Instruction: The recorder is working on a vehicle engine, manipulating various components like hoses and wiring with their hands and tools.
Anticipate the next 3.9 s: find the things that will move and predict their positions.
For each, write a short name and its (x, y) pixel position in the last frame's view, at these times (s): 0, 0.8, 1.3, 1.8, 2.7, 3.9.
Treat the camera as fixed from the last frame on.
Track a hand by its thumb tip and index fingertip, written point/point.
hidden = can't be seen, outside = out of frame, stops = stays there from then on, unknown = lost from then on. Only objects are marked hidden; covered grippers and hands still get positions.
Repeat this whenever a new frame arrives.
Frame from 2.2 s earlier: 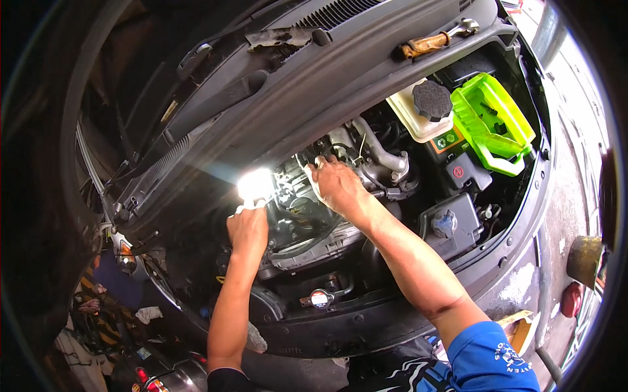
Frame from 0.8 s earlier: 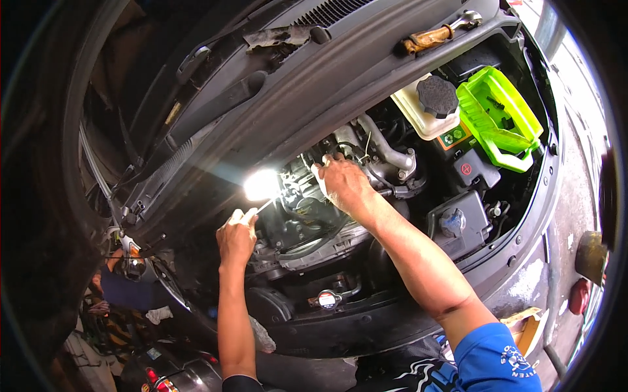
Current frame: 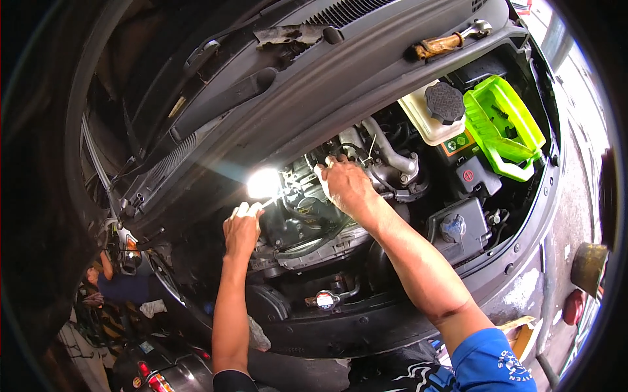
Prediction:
metal socket wrench: (266, 205) (274, 200) (279, 196) (269, 203) hidden hidden
left hand: (259, 213)/(258, 211) (267, 210)/(269, 206) (277, 204)/(271, 206) (261, 213)/(258, 210) (273, 210)/(274, 205) (275, 213)/(275, 213)

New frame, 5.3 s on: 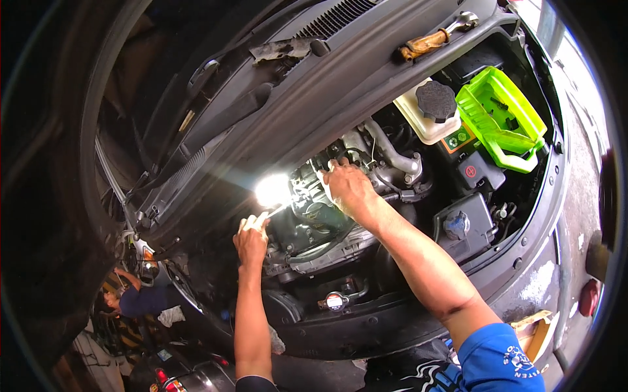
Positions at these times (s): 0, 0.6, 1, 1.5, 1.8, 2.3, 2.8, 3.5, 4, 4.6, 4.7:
left hand: (264, 223)/(262, 219) (280, 220)/(280, 217) (276, 221)/(273, 218) (270, 223)/(269, 217) (285, 214)/(287, 214) (267, 224)/(266, 218) (258, 225)/(258, 218) (280, 210)/(279, 215) (282, 210)/(281, 206) (262, 221)/(263, 214) (255, 224)/(256, 218)
right hand: (322, 179)/(327, 177) (326, 183)/(324, 177) (328, 172)/(337, 173) (327, 176)/(334, 180) (328, 178)/(332, 178) (321, 177)/(329, 174) (331, 182)/(332, 176) (337, 183)/(332, 177) (330, 182)/(330, 178) stops

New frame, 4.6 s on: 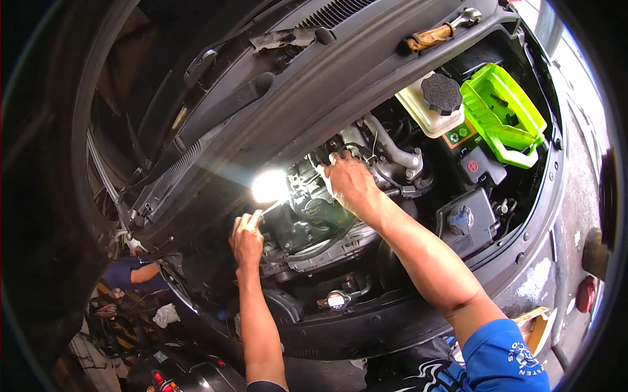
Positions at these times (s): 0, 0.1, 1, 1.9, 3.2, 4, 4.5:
left hand: (259, 219)/(259, 212) (251, 223)/(251, 216) (270, 215)/(268, 212) (276, 212)/(266, 219) (282, 211)/(266, 219) (279, 211)/(263, 221) (277, 210)/(261, 220)
right hand: (330, 176)/(327, 174) (331, 176)/(328, 174) (324, 177)/(326, 176) (329, 173)/(314, 164) (329, 172)/(322, 164) stops

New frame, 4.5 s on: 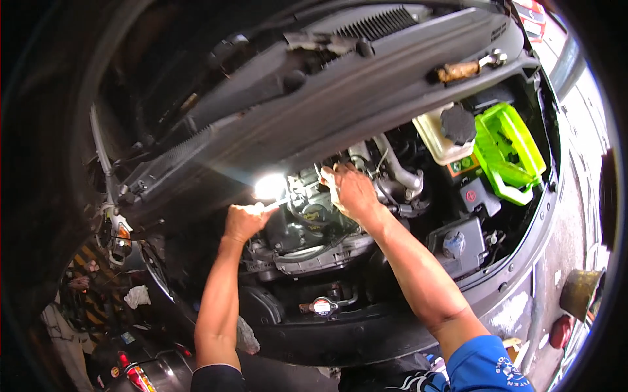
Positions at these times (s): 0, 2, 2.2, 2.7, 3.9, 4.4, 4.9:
metal socket wrench: (276, 204) (158, 186) (162, 169) (156, 184) stops
bent metal pipe with black hose: (320, 176) (338, 174) (333, 174) (326, 179) (332, 180) (329, 178) (323, 182)
left hand: (274, 207)/(257, 215) (154, 200)/(153, 189) (153, 182)/(157, 171) (222, 213)/(205, 201) (311, 211)/(301, 202) stops
right hand: (333, 177)/(325, 171) (344, 175)/(344, 170) (344, 175)/(339, 170) (330, 178)/(333, 174) (344, 181)/(336, 177) (329, 167)/(336, 168) (321, 174)/(339, 175)

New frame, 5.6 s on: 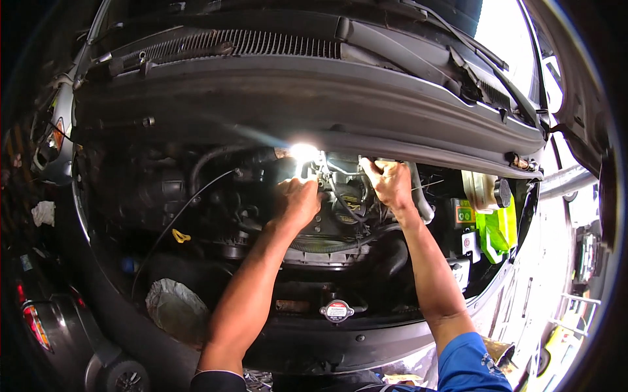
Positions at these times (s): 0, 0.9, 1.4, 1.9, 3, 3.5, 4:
left hand: (320, 195)/(311, 184) (318, 194)/(312, 180) (321, 197)/(313, 180) (302, 185)/(308, 172) (305, 177)/(302, 174) (302, 179)/(303, 174) (315, 183)/(311, 172)
right hand: (363, 162)/(371, 170) (358, 153)/(364, 161) (364, 150)/(369, 151) (369, 164)/(375, 176) (373, 162)/(381, 178) (374, 166)/(382, 182) (366, 156)/(373, 161)

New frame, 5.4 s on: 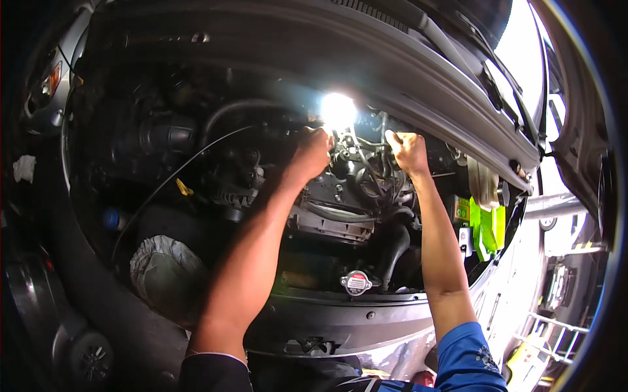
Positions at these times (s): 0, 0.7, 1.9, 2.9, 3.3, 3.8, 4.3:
bent metal pipe with black hose: (383, 144) (379, 142) (382, 141) (378, 163) (379, 140) (385, 138) (382, 162)
left hand: (321, 149)/(323, 144) (324, 142)/(322, 141) (326, 147)/(326, 146) (318, 144)/(321, 143) (323, 147)/(323, 146) (334, 152)/(335, 150) (316, 156)/(319, 155)
right hand: (389, 130)/(399, 146) (385, 131)/(390, 140) (388, 128)/(393, 136) (386, 154)/(389, 170) (381, 129)/(385, 136) (388, 128)/(391, 126) (388, 151)/(391, 165)

